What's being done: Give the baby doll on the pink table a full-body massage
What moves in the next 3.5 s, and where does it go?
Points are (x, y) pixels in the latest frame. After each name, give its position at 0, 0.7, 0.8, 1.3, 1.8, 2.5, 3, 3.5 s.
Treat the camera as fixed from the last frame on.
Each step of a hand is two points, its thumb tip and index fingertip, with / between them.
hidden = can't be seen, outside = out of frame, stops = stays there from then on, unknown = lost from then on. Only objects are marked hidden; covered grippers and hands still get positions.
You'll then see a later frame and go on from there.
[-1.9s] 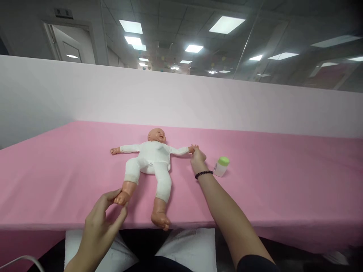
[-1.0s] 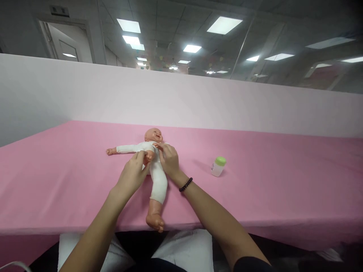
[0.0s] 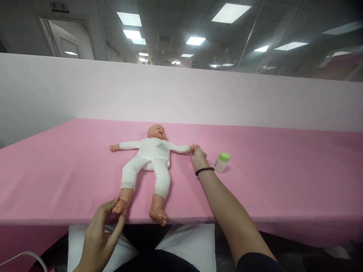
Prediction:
left hand: (122, 214)/(118, 203) (152, 161)/(151, 160) (153, 161)/(152, 161) (128, 206)/(127, 195) (124, 204)/(121, 193) (145, 161)/(143, 160) (125, 209)/(124, 198) (127, 195)/(125, 186)
right hand: (192, 144)/(194, 143) (161, 148)/(157, 145) (161, 149)/(157, 146) (192, 136)/(196, 135) (192, 137)/(197, 138) (160, 147)/(156, 144) (191, 137)/(195, 137) (191, 134)/(195, 134)

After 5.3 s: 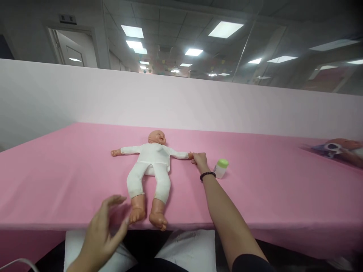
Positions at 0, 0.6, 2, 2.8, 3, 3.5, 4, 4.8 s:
left hand: (125, 211)/(121, 197) (119, 149)/(119, 150) (145, 151)/(147, 147) (121, 147)/(119, 149) (129, 143)/(125, 141) (144, 153)/(145, 150) (121, 146)/(121, 147) (139, 147)/(138, 144)

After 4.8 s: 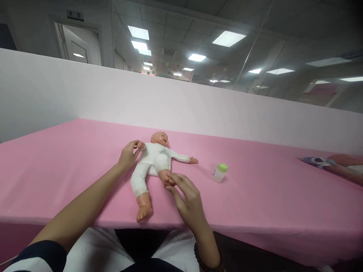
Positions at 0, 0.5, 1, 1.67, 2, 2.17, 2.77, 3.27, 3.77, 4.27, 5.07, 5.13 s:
left hand: (142, 147)/(141, 144) (144, 151)/(145, 148) (125, 147)/(123, 147) (147, 150)/(147, 145) (142, 146)/(141, 142) (132, 141)/(127, 139) (124, 144)/(122, 145) (147, 152)/(149, 149) (127, 141)/(124, 140) (124, 144)/(122, 144) (141, 147)/(139, 142) (137, 144)/(134, 141)
right hand: (172, 185)/(166, 176) (164, 180)/(159, 172) (181, 214)/(174, 203) (166, 174)/(157, 168) (167, 176)/(161, 169) (174, 188)/(168, 180) (181, 210)/(172, 199) (161, 172)/(154, 165) (182, 204)/(173, 194) (185, 208)/(174, 198) (171, 179)/(163, 172) (174, 185)/(166, 177)

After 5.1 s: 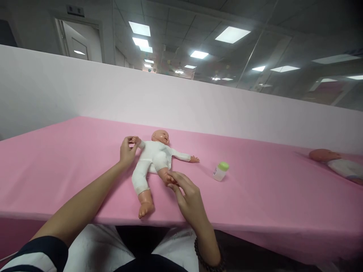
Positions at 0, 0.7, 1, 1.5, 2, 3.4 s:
left hand: (138, 142)/(134, 139) (136, 141)/(131, 138) (146, 151)/(148, 148) (133, 141)/(127, 139) (126, 144)/(121, 147) (136, 145)/(129, 135)
right hand: (174, 183)/(166, 175) (178, 192)/(170, 182) (165, 174)/(157, 168) (177, 197)/(170, 187) (180, 214)/(171, 203) (189, 210)/(186, 204)

